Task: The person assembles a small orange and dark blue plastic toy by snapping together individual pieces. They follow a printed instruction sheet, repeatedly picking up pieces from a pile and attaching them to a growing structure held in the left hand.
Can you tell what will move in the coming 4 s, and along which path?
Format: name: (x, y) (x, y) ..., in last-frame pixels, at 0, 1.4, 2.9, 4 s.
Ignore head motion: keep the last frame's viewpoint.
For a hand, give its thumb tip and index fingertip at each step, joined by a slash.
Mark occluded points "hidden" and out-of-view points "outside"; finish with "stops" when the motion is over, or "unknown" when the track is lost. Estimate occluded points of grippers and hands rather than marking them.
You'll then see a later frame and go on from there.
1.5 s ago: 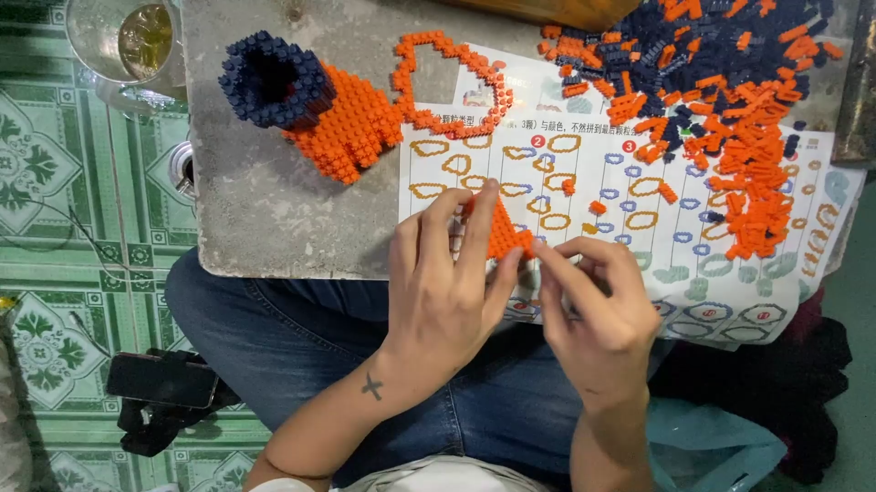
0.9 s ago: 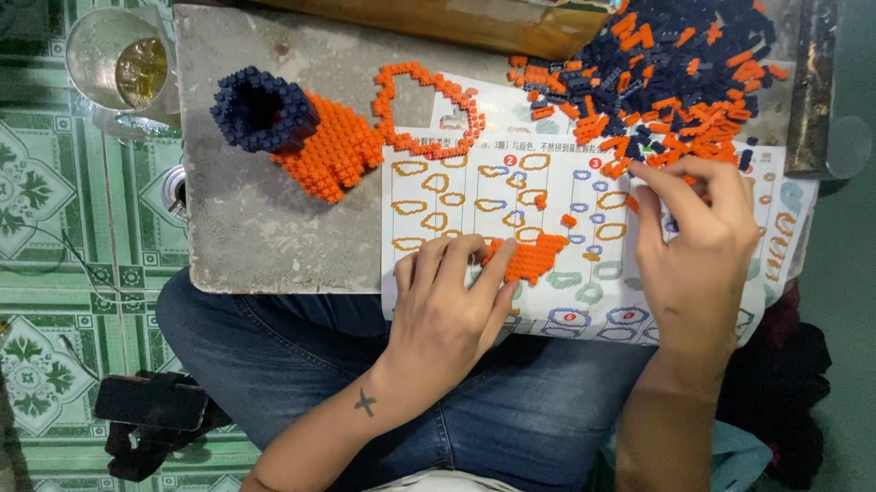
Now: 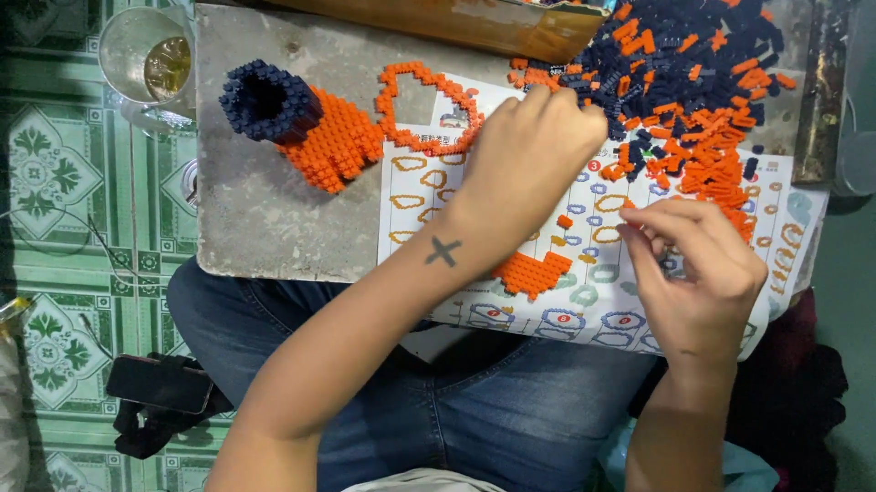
flat orange brick assembly: (531, 273) (531, 273) (531, 273) (511, 278)
small orange brick: hidden (456, 217) (503, 280) (553, 292)
left hand: (559, 133)/(564, 140) (454, 229)/(465, 185) (483, 298)/(490, 276) (486, 299)/(504, 245)
right hand: (624, 229)/(630, 211) (493, 231)/(488, 208) (510, 291)/(517, 267) (560, 301)/(564, 279)

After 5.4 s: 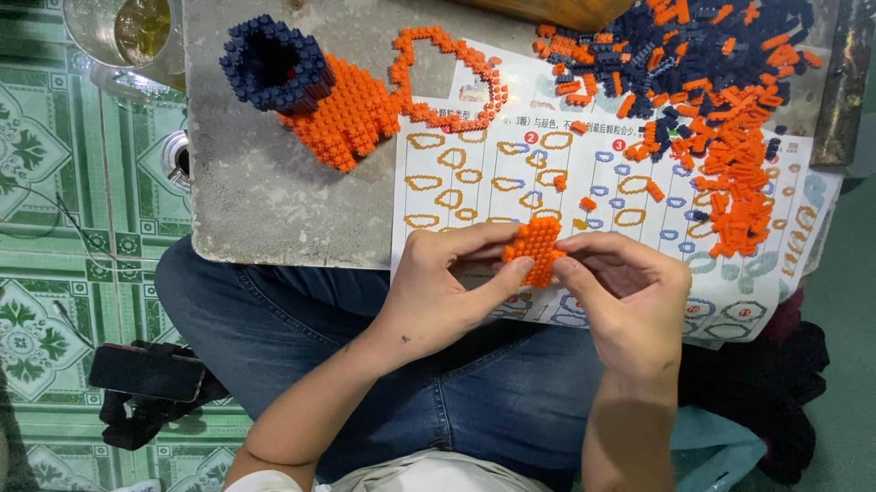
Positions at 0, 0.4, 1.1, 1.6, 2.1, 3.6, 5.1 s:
flat orange brick assembly: (535, 251) (535, 249) (527, 241) (527, 247) (534, 251) (500, 223) (507, 228)
small dark metal hammer: (843, 89) (843, 89) (843, 89) (843, 89) (843, 89) (843, 89) (585, 264)
left hand: (520, 273)/(524, 232) (520, 271)/(521, 229) (526, 267)/(516, 228) (523, 277)/(523, 237) (526, 277)/(535, 239) (500, 238)/(503, 184) (498, 264)/(504, 198)
right hand: (556, 272)/(564, 242) (555, 270)/(565, 238) (544, 254)/(549, 244) (545, 259)/(553, 251) (548, 262)/(561, 255) (616, 226)/(625, 209) (638, 334)/(635, 290)

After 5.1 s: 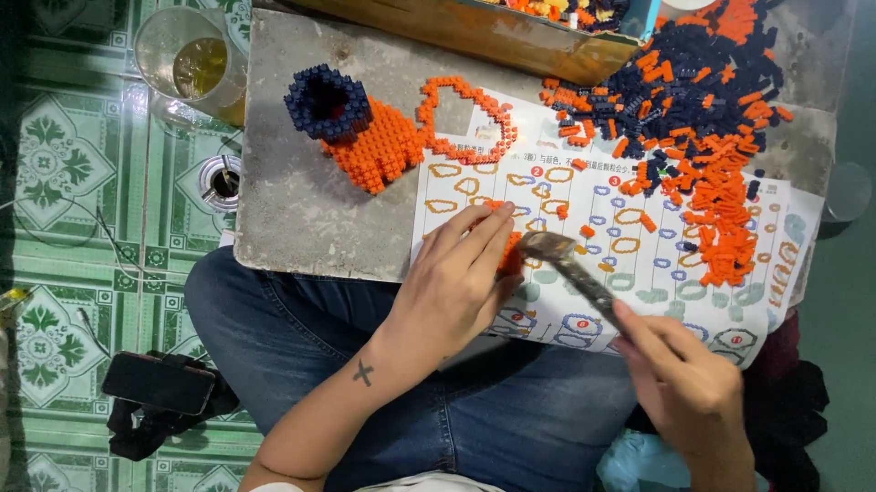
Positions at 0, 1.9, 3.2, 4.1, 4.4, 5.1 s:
flat orange brick assembly: (509, 250) (527, 245) (505, 256) (502, 254) (504, 257) (522, 268)
small dark metal hammer: (580, 277) hidden hidden (782, 105) stops
left hand: (504, 276)/(510, 216) (655, 440)/(688, 425) (563, 353)/(575, 353) (513, 309)/(527, 298) (529, 283)/(475, 219) (543, 290)/(495, 228)
right hand: (630, 345)/(625, 304) (758, 208)/(768, 206) (519, 294)/(528, 247) (566, 223)/(570, 201) (561, 240)/(567, 222) (625, 216)/(620, 193)

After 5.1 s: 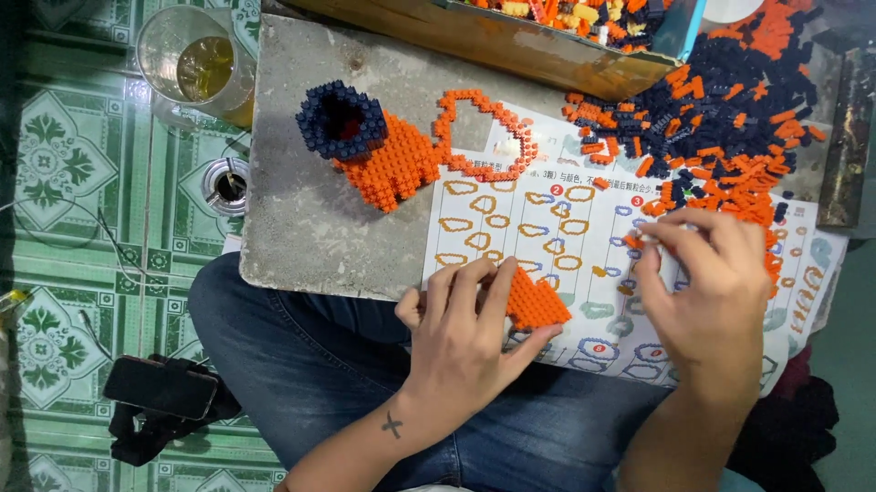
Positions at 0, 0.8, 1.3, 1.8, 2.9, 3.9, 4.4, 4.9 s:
flat orange brick assembly: (534, 301) (531, 310) (525, 317) (527, 321) (526, 322) (509, 313) (515, 319) (518, 320)
narrow orange brick: hidden (598, 283) (560, 315) (555, 314) hidden (567, 296) (546, 308) hidden
left hand: (555, 324)/(506, 257) (534, 331)/(539, 275) (526, 339)/(520, 287) (530, 339)/(526, 304) (528, 342)/(532, 311) (523, 326)/(522, 302) (526, 332)/(526, 300) (527, 332)/(530, 311)
right hand: (646, 248)/(642, 224) (598, 303)/(611, 261) (567, 335)/(576, 297) (560, 336)/(562, 303) (556, 334)/(558, 307) (570, 311)/(580, 280) (550, 326)/(552, 300) (550, 328)/(555, 306)

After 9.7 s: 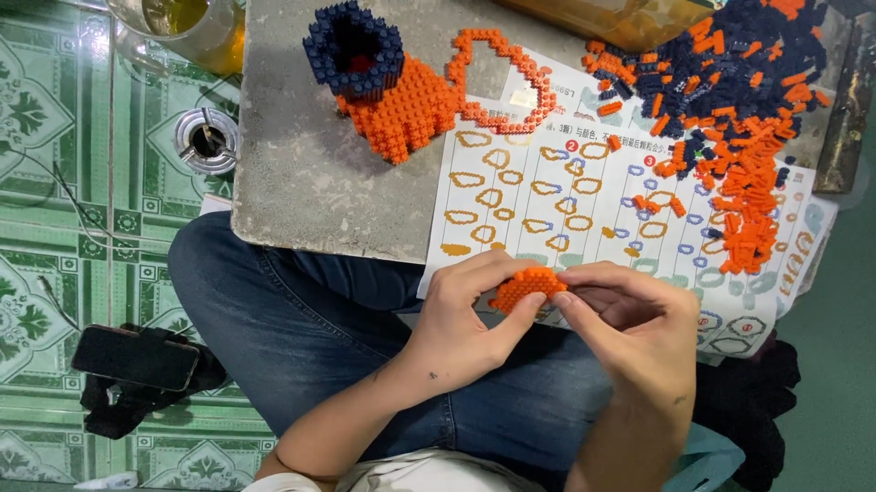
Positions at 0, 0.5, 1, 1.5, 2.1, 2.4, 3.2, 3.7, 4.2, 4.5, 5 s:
flat orange brick assembly: (527, 288) (523, 290) (526, 240) (518, 234) (504, 267) (487, 275) (475, 283) (469, 287) (471, 297) (527, 274) (543, 239)
left hand: (533, 303)/(542, 274) (539, 299)/(543, 273) (514, 273)/(516, 242) (536, 283)/(531, 254) (551, 411)/(562, 408) (536, 419)/(494, 410) (450, 377)/(450, 370) (427, 241)/(428, 235) (426, 238)/(433, 228) (423, 235)/(429, 221) (422, 230)/(429, 217)
right hand: (560, 304)/(565, 277) (557, 301)/(564, 268) (553, 231)/(551, 216) (538, 255)/(540, 223) (510, 297)/(525, 255) (491, 309)/(506, 271) (483, 313)/(492, 275) (478, 320)/(488, 282) (484, 328)/(490, 294) (534, 302)/(547, 274) (550, 272)/(562, 240)

